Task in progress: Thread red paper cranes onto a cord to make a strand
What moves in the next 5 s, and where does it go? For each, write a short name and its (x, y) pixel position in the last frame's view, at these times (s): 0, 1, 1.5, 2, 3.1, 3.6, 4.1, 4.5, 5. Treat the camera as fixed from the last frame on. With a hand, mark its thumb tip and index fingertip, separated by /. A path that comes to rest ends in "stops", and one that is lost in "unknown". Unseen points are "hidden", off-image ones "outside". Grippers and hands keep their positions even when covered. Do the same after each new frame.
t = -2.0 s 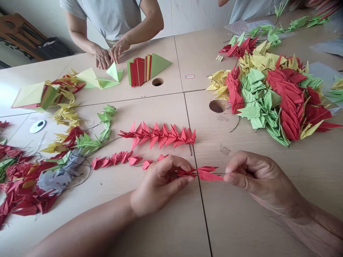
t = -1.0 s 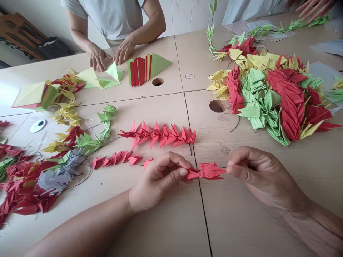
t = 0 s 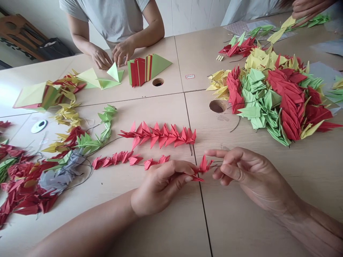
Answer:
strand of red paper cranes on a cord: (200, 169) (201, 174) (199, 176) (192, 179) (183, 170) (182, 169) (181, 170) (182, 173) (193, 182)
left hand: (189, 178)/(194, 179) (188, 177)/(190, 175) (192, 184)/(191, 178) (192, 185)/(189, 177) (185, 173)/(182, 166) (185, 173)/(182, 166) (185, 175)/(182, 166) (187, 176)/(188, 169) (201, 194)/(202, 174)
right hand: (221, 168)/(225, 171) (213, 175)/(222, 181) (212, 178)/(219, 186) (210, 183)/(215, 188) (218, 159)/(222, 166) (225, 149)/(227, 155) (231, 146)/(231, 148) (236, 165)/(235, 145) (206, 181)/(202, 183)

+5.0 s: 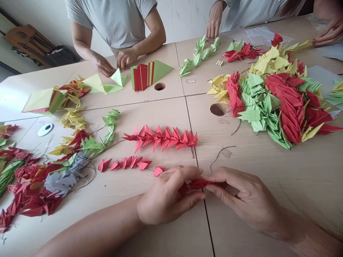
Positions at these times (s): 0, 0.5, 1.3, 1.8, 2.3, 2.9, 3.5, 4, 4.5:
strand of red paper cranes on a cord: (195, 184) (193, 171) (192, 174) (193, 173) (193, 170) (200, 170) (200, 177) (201, 183) (204, 174)
left hand: (203, 196)/(204, 176) (189, 179)/(197, 160) (191, 180)/(194, 158) (189, 177)/(193, 156) (186, 171)/(188, 159) (187, 174)/(193, 172) (193, 180)/(197, 177) (203, 194)/(205, 176) (196, 180)/(198, 165)
right hand: (208, 183)/(204, 185) (214, 169)/(214, 175) (213, 176)/(212, 178) (214, 176)/(213, 177) (216, 177)/(214, 180) (215, 171)/(215, 176) (214, 180)/(210, 182) (208, 182)/(204, 182) (213, 173)/(211, 176)

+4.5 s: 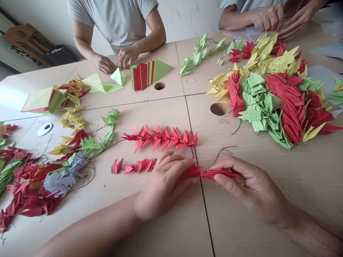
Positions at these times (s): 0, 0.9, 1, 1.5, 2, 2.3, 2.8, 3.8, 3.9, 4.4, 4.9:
strand of red paper cranes on a cord: (204, 174) (205, 176) (205, 174) (207, 173) (206, 171) (205, 171) (206, 174) (209, 174) (209, 176) (207, 177) (205, 182)
left hand: (196, 180)/(198, 165) (193, 179)/(196, 179) (194, 181)/(197, 180) (189, 179)/(197, 182) (189, 177)/(198, 173) (187, 176)/(195, 169) (187, 177)/(200, 168) (183, 178)/(197, 182) (184, 177)/(197, 182) (186, 179)/(200, 185) (192, 183)/(196, 186)
right hand: (214, 174)/(211, 177) (211, 174)/(208, 176) (212, 176)/(208, 176) (214, 175)/(210, 172) (215, 174)/(210, 169) (216, 174)/(210, 170) (214, 175)/(211, 174) (216, 177)/(211, 175) (216, 179)/(210, 177) (213, 178)/(208, 177) (210, 186)/(205, 183)

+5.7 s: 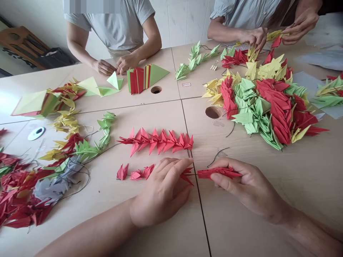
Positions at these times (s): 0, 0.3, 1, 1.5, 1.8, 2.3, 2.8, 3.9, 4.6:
strand of red paper cranes on a cord: (206, 173) (207, 172) (207, 176) (206, 174) (205, 174) (204, 183) (201, 185) (209, 168) (209, 166)
left hand: (184, 184)/(193, 163) (181, 177)/(189, 162) (177, 176)/(191, 164) (182, 178)/(193, 174) (184, 181)/(193, 174) (184, 185)/(199, 177) (190, 189)/(200, 166) (181, 177)/(189, 155) (182, 177)/(188, 171)
right hand: (210, 173)/(208, 177) (211, 172)/(211, 176) (213, 177)/(211, 178) (210, 175)/(208, 176) (210, 176)/(206, 176) (205, 185)/(199, 181) (204, 190)/(195, 181) (211, 168)/(211, 171) (213, 166)/(213, 170)

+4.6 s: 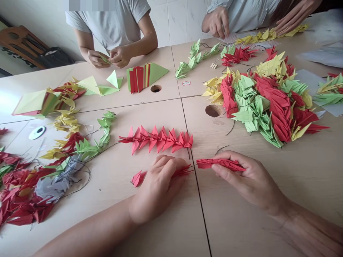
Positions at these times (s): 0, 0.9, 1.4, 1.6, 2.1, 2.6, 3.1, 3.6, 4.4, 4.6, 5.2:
strand of red paper cranes on a cord: (209, 163) (212, 164) (209, 169) (207, 171) (204, 179) (205, 187) (204, 171) (209, 168) (211, 165) (211, 169) (212, 173)
left hand: (182, 174)/(187, 168) (179, 174)/(192, 164) (181, 175)/(189, 162) (183, 177)/(190, 163) (188, 182)/(195, 163) (193, 191)/(197, 174) (187, 181)/(193, 163) (183, 174)/(188, 173) (181, 169)/(184, 169) (182, 171)/(185, 170) (182, 175)/(188, 178)
right hand: (213, 163)/(213, 167) (217, 165)/(215, 166) (213, 171)/(208, 171) (212, 174)/(206, 173) (206, 182)/(200, 181) (204, 193)/(195, 185) (209, 172)/(206, 173) (210, 171)/(207, 171) (212, 168)/(211, 170) (210, 172)/(206, 173) (208, 176)/(204, 176)

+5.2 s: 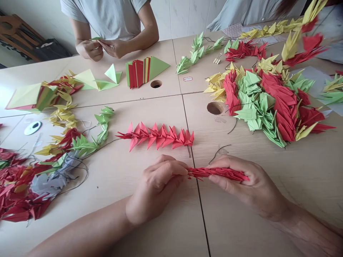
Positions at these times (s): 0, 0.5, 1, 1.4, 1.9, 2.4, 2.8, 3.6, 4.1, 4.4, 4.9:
strand of red paper cranes on a cord: (213, 173) (209, 185) (206, 187) (207, 176) (213, 172) (211, 170) (208, 172) (208, 170) (216, 168) (217, 165) (216, 182)
left hand: (181, 174)/(188, 177) (192, 188)/(197, 180) (192, 189)/(197, 182) (198, 182)/(190, 176) (207, 188)/(198, 179) (194, 192)/(192, 171) (197, 194)/(196, 175) (196, 185)/(188, 180) (191, 179)/(189, 181) (185, 172)/(183, 180) (187, 179)/(187, 193)
right hand: (209, 175)/(205, 175) (202, 189)/(197, 185) (202, 199)/(195, 175) (200, 192)/(195, 185) (204, 179)/(202, 186) (214, 176)/(205, 170) (212, 183)/(203, 171) (202, 190)/(199, 185) (214, 179)/(206, 173) (218, 176)/(207, 170) (218, 197)/(206, 186)

